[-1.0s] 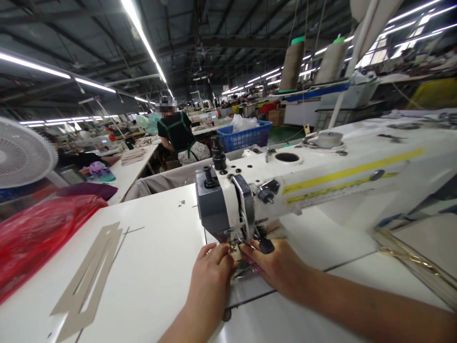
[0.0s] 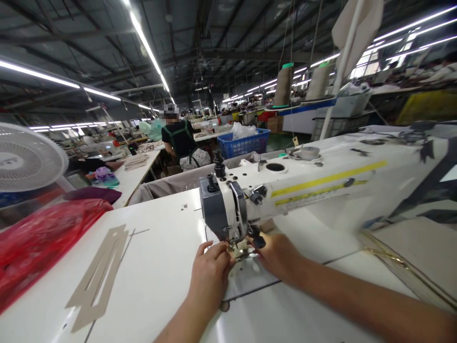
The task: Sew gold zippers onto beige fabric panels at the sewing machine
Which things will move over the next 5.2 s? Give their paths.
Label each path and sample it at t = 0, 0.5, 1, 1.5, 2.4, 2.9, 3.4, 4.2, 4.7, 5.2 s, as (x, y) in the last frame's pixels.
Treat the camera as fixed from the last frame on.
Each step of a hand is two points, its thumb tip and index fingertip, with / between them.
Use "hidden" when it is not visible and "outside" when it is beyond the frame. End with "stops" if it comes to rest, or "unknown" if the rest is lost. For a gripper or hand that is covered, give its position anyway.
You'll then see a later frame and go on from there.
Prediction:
beige fabric panel with gold zipper and sewn frame: (258, 234) (279, 243) (269, 302) (279, 304) (272, 296) (269, 296) (269, 292) (270, 293) (301, 338) outside
pink thread snips: (248, 254) (278, 293) (258, 285) (260, 274) (260, 272) (259, 272) (257, 269) (256, 269) (296, 332) outside
left hand: (231, 256)/(234, 260) (235, 267)/(240, 264) (237, 265)/(241, 259) (234, 265)/(239, 258) (234, 262)/(241, 258) (234, 260)/(241, 257) (234, 260)/(240, 255) (234, 260)/(240, 257) (245, 300)/(243, 282) (267, 340)/(255, 304)
right hand: (257, 251)/(249, 248) (280, 285)/(261, 278) (263, 270)/(244, 259) (256, 260)/(240, 253) (256, 257)/(239, 254) (256, 256)/(242, 258) (256, 255)/(238, 252) (256, 256)/(244, 258) (301, 311)/(273, 287) outside/(288, 314)

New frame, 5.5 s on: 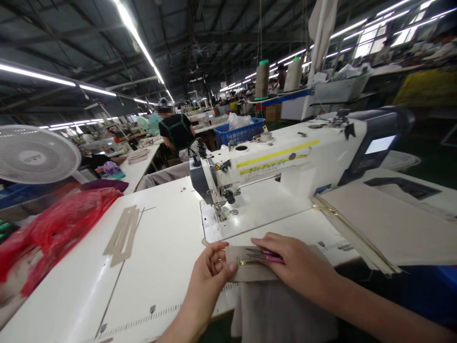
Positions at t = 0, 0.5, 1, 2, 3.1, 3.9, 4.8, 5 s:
beige fabric panel with gold zipper and sewn frame: (271, 295) outside outside outside outside outside outside outside
pink thread snips: (267, 256) (255, 281) (243, 307) (222, 335) hidden (182, 341) hidden hidden
left hand: (238, 263)/(228, 248) (209, 315)/(204, 279) outside/(198, 313) (164, 342)/(165, 332) outside outside outside unknown
right hand: (264, 257)/(254, 251) (237, 296)/(249, 305) (225, 329)/(236, 333) outside unknown

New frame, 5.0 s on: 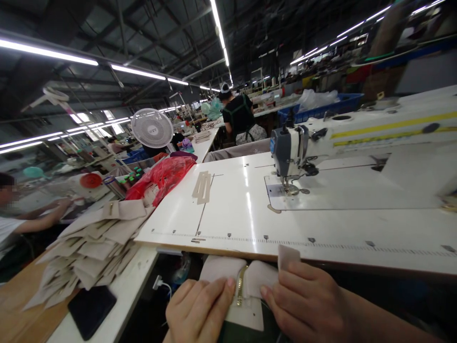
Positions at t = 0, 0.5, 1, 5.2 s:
beige fabric panel with gold zipper and sewn frame: (244, 289) (243, 284) (256, 308) hidden
pink thread snips: hidden (266, 281) (255, 231) (434, 121)
left hand: (224, 316)/(238, 286) (241, 285)/(244, 287) (244, 281)/(245, 274) unknown
right hand: (274, 306)/(269, 310) (258, 278)/(261, 288) (242, 246)/(253, 250) outside

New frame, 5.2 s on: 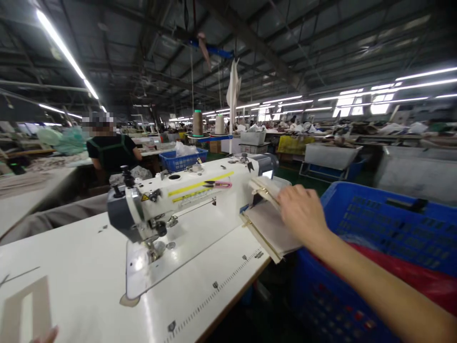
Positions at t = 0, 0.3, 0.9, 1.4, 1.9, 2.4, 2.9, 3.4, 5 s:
beige fabric panel with gold zipper: (273, 221) (265, 230) (177, 320) (184, 326) (177, 302) (184, 286) (192, 283) (183, 284) (192, 300)
beige slotted zipper frame strip: (26, 314) (26, 314) (26, 314) (26, 314) (26, 314) (26, 314) (26, 314) (26, 314) (143, 324)
right hand: (277, 202)/(275, 203) (259, 219)/(259, 225) (198, 259)/(207, 248) (185, 276)/(188, 274) (186, 253)/(191, 246) (197, 251)/(197, 253) (192, 235)/(195, 237) (161, 295)/(156, 270) (167, 292)/(163, 268)

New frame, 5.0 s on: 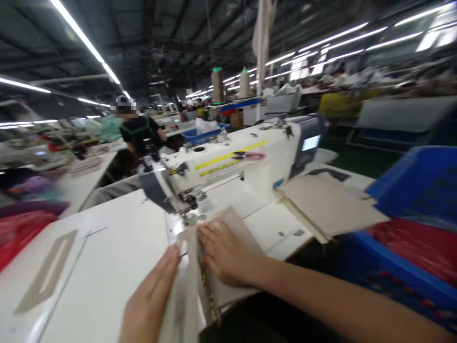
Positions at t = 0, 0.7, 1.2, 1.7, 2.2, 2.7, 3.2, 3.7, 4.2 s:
beige fabric panel with gold zipper: (225, 267) (224, 263) (225, 250) (225, 255) (221, 240) stops
beige slotted zipper frame strip: (183, 286) (204, 285) (194, 269) (200, 274) (202, 261) (202, 258) (197, 265) (193, 260) (203, 261)
left hand: (167, 285)/(184, 256) (181, 263)/(194, 247) (180, 266)/(194, 241) (183, 262)/(195, 243) (185, 243)/(192, 233) (183, 241)/(191, 232) (185, 244)/(192, 231) (178, 252)/(193, 231) (185, 244)/(193, 232)
right hand: (201, 258)/(195, 236) (204, 257)/(192, 238) (200, 255)/(189, 237) (203, 257)/(193, 235) (203, 243)/(190, 226) (205, 243)/(190, 226) (198, 242)/(188, 224) (199, 240)/(194, 221) (200, 244)/(189, 225)

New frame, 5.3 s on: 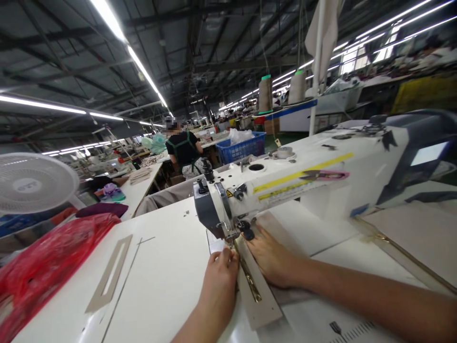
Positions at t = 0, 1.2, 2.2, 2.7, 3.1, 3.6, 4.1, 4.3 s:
beige fabric panel with gold zipper: (275, 252) (272, 249) (265, 239) (269, 239) (269, 241) (268, 241) (265, 233) (262, 232)
beige slotted zipper frame strip: (251, 281) (244, 260) (234, 252) (240, 251) (241, 254) (243, 260) (239, 249) (240, 248)
left hand: (232, 265)/(241, 255) (230, 267)/(240, 256) (247, 289)/(251, 279) (249, 285)/(250, 290) (249, 287)/(250, 294) (239, 287)/(248, 277) (234, 267)/(242, 261) (235, 262)/(241, 257)
right hand: (243, 256)/(234, 240) (254, 289)/(250, 293) (245, 247)/(244, 253) (245, 246)/(246, 249) unknown

